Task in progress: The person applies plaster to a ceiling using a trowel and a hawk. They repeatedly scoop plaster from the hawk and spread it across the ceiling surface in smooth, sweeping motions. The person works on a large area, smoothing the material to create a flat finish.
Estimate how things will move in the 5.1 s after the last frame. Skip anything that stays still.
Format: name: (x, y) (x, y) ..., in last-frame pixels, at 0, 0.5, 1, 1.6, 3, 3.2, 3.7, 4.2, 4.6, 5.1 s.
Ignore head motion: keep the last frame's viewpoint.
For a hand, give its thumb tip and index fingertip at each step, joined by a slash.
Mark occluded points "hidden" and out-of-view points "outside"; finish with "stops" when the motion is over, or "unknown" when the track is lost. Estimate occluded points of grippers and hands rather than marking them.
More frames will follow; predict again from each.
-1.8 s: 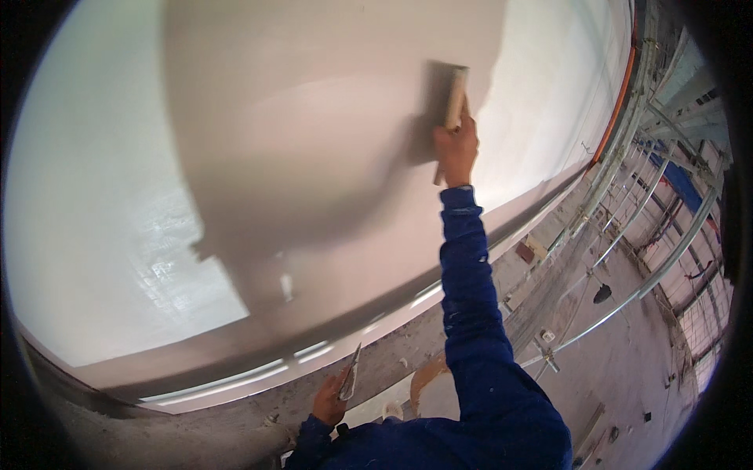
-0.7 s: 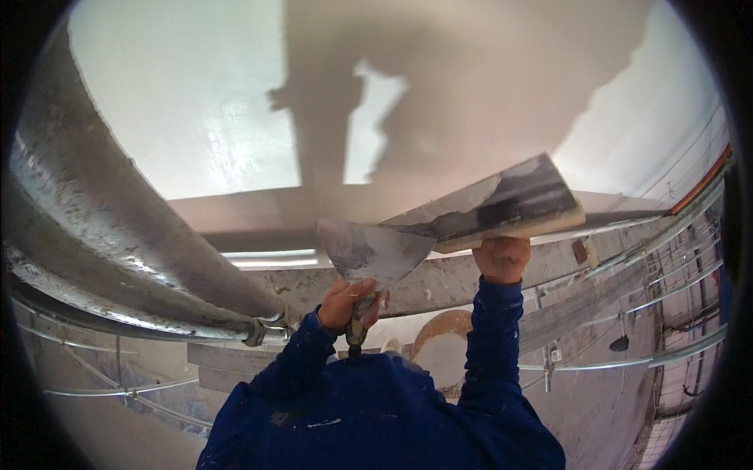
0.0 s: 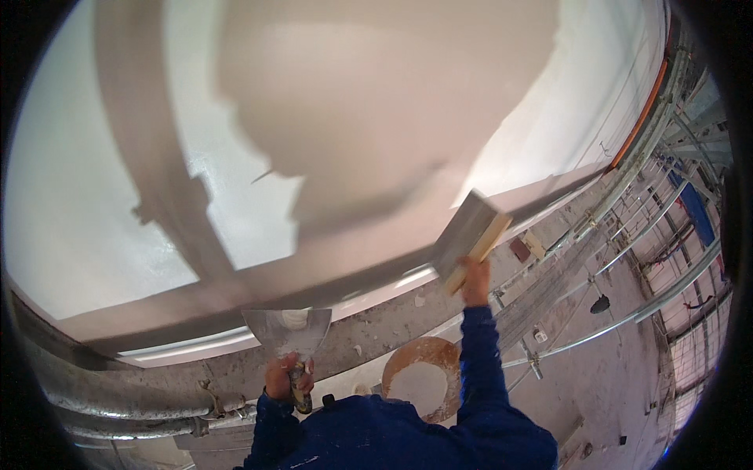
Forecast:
wide rectangular trowel with wooden grip: (468, 240) (506, 107) (353, 95) (113, 189) (498, 149) (503, 125) (407, 118) (154, 174) (190, 251) (371, 322)
triangular metal putty knife: (291, 338) (274, 350) (276, 359) (273, 410) (271, 349) (265, 354) (271, 356) (276, 405) (270, 369) (274, 366)
left hand: (289, 353)/(303, 364) (273, 363)/(288, 376) (277, 375)/(284, 382) (279, 385)/(283, 390) (275, 366)/(288, 370) (274, 371)/(285, 376) (272, 370)/(284, 381) (278, 379)/(284, 380) (275, 382)/(283, 391) (273, 384)/(287, 390)
right hand: (463, 256)/(468, 249) (496, 124)/(514, 104) (338, 132)/(363, 85) (140, 230)/(121, 185) (491, 171)/(500, 153) (494, 145)/(509, 125) (393, 147)/(419, 109) (171, 223)/(161, 175) (212, 296)/(213, 267) (355, 358)/(359, 330)

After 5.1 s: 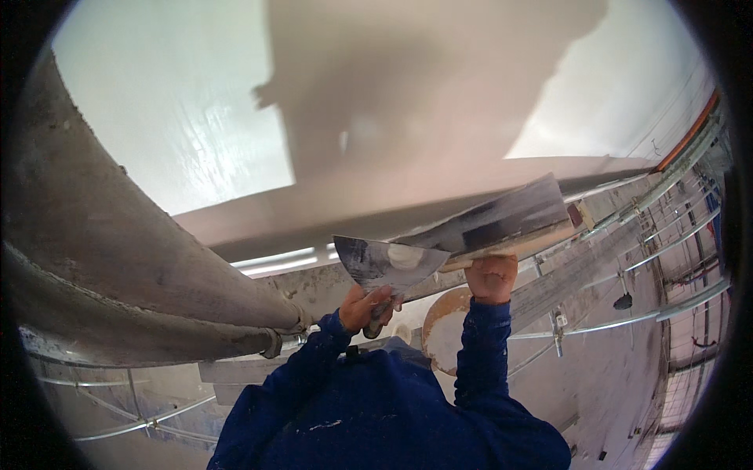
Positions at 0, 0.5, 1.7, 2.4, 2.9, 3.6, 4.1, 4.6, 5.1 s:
wide rectangular trowel with wooden grip: (500, 224) (475, 249) (604, 60) outside outside (531, 181) (547, 161) (602, 60) (511, 14)
triangular metal putty knife: (387, 270) (421, 215) (390, 251) (366, 274) (353, 291) (411, 232) (387, 217) (368, 246) (357, 270)
left hand: (386, 289)/(394, 298) (424, 243)/(423, 224) (380, 275)/(391, 238) (356, 296)/(366, 261) (360, 296)/(357, 277) (412, 255)/(422, 266) (388, 237)/(394, 245) (373, 262)/(381, 274) (361, 284)/(369, 296)
right hand: (478, 261)/(488, 231) (494, 266)/(482, 249) (599, 71)/(610, 61) (513, 6)/outside (256, 3)/outside (515, 222)/(523, 189) (551, 180)/(552, 170) (598, 69)/(612, 53) (492, 38)/(527, 8)

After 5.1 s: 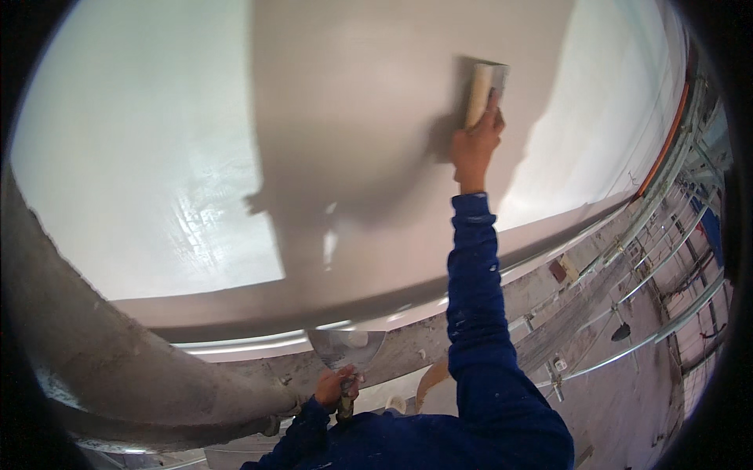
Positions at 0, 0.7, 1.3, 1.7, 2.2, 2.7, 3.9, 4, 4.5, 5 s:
wide rectangular trowel with wooden grip: (484, 103) (227, 186) (474, 293) (535, 220) (568, 120) (451, 62) (497, 363) (484, 377) (500, 342) (556, 201)
triangular metal putty knife: (346, 355) (333, 361) (385, 333) (375, 318) (362, 347) (352, 354) (404, 375) (422, 374) (443, 321) (371, 360)
left hand: (350, 368)/(358, 378) (340, 372)/(350, 382) (386, 354)/(394, 363) (378, 337)/(386, 346) (367, 361)/(376, 371) (354, 369)/(362, 377) (402, 394)/(405, 401) (416, 390)/(419, 394) (454, 345)/(452, 347) (392, 373)/(397, 375)
right hand: (466, 130)/(499, 95) (254, 239)/(242, 181) (462, 330)/(460, 305) (542, 235)/(544, 223) (561, 128)/(577, 107) (426, 98)/(465, 54) (497, 381)/(492, 367) (476, 390)/(480, 370) (515, 349)/(507, 339) (554, 221)/(559, 206)

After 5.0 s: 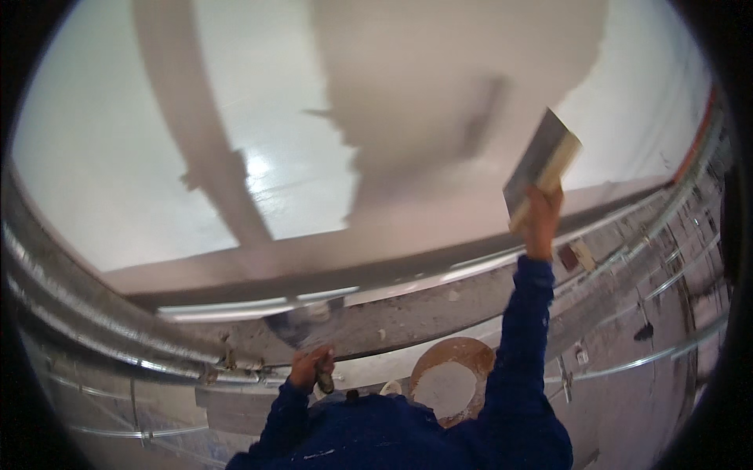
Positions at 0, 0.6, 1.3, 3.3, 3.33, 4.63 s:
wide rectangular trowel with wooden grip: (540, 168) (515, 91) (198, 118) (480, 424) (484, 422) (436, 381)
triangular metal putty knife: (307, 328) (294, 331) (291, 372) (419, 385) (416, 381) (440, 347)
left hand: (326, 345)/(333, 349) (304, 351)/(310, 359) (307, 350)/(306, 357) (406, 384)/(425, 379) (405, 381)/(422, 376) (432, 356)/(436, 354)
right hand: (535, 193)/(546, 175) (501, 103)/(528, 74) (203, 153)/(201, 107) (480, 431)/(480, 429) (482, 428)/(483, 426) (437, 388)/(439, 381)

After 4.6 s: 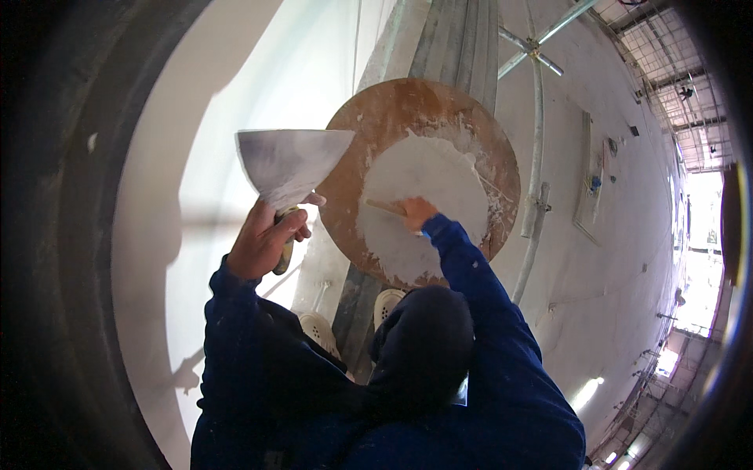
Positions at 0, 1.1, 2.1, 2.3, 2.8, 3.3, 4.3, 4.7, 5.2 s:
wide rectangular trowel with wooden grip: (394, 209) (452, 225) (415, 197) (509, 155) (469, 216) (430, 235) (703, 272) hidden hidden
triangular metal putty knife: (291, 170) (358, 226) (321, 188) (349, 205) (357, 217) (332, 201) (370, 406) hidden hidden
left hand: (302, 214)/(309, 193) (331, 258)/(344, 271) (297, 227)/(318, 231) (325, 249)/(341, 263) (345, 266)/(358, 269) (340, 234)/(308, 178) (378, 426)/(371, 373) unknown
right hand: (410, 216)/(398, 203) (447, 232)/(437, 208) (423, 206)/(421, 187) (515, 189)/(516, 149) (432, 222)/(419, 194) (491, 246)/(463, 216) (707, 326)/(686, 305) unknown

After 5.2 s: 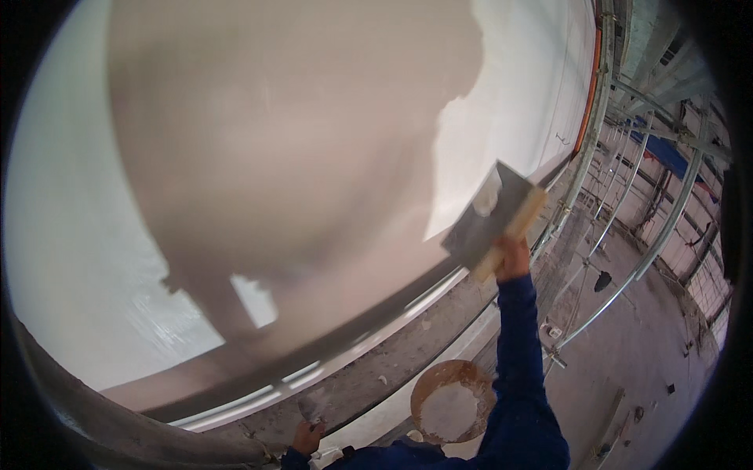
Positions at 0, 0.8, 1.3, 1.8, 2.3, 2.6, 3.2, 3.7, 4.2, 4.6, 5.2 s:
wide rectangular trowel with wooden grip: (494, 221) (464, 80) (387, 74) (163, 101) (368, 238) (410, 309) (498, 132) (457, 74) (416, 67) (285, 49) (279, 213)
triangular metal putty knife: (312, 411) (328, 409) (312, 396) (309, 393) (311, 370) (341, 349) (326, 366) (314, 390) (301, 392) (302, 397) (291, 391)
left hand: (322, 426)/(321, 426) (338, 419)/(338, 420) (319, 416)/(321, 417) (319, 414)/(323, 415) (319, 397)/(335, 399) (342, 386)/(355, 377) (332, 388)/(338, 383) (321, 412)/(333, 413) (305, 415)/(319, 424) (305, 419)/(318, 430) (296, 422)/(315, 424)
right hand: (499, 248)/(503, 233) (459, 86)/(465, 69) (377, 87)/(396, 57) (163, 151)/(181, 86) (394, 286)/(382, 248) (401, 328)/(383, 313) (500, 142)/(500, 130) (453, 84)/(461, 58) (415, 78)/(424, 45) (286, 83)/(299, 29) (301, 273)/(296, 264)

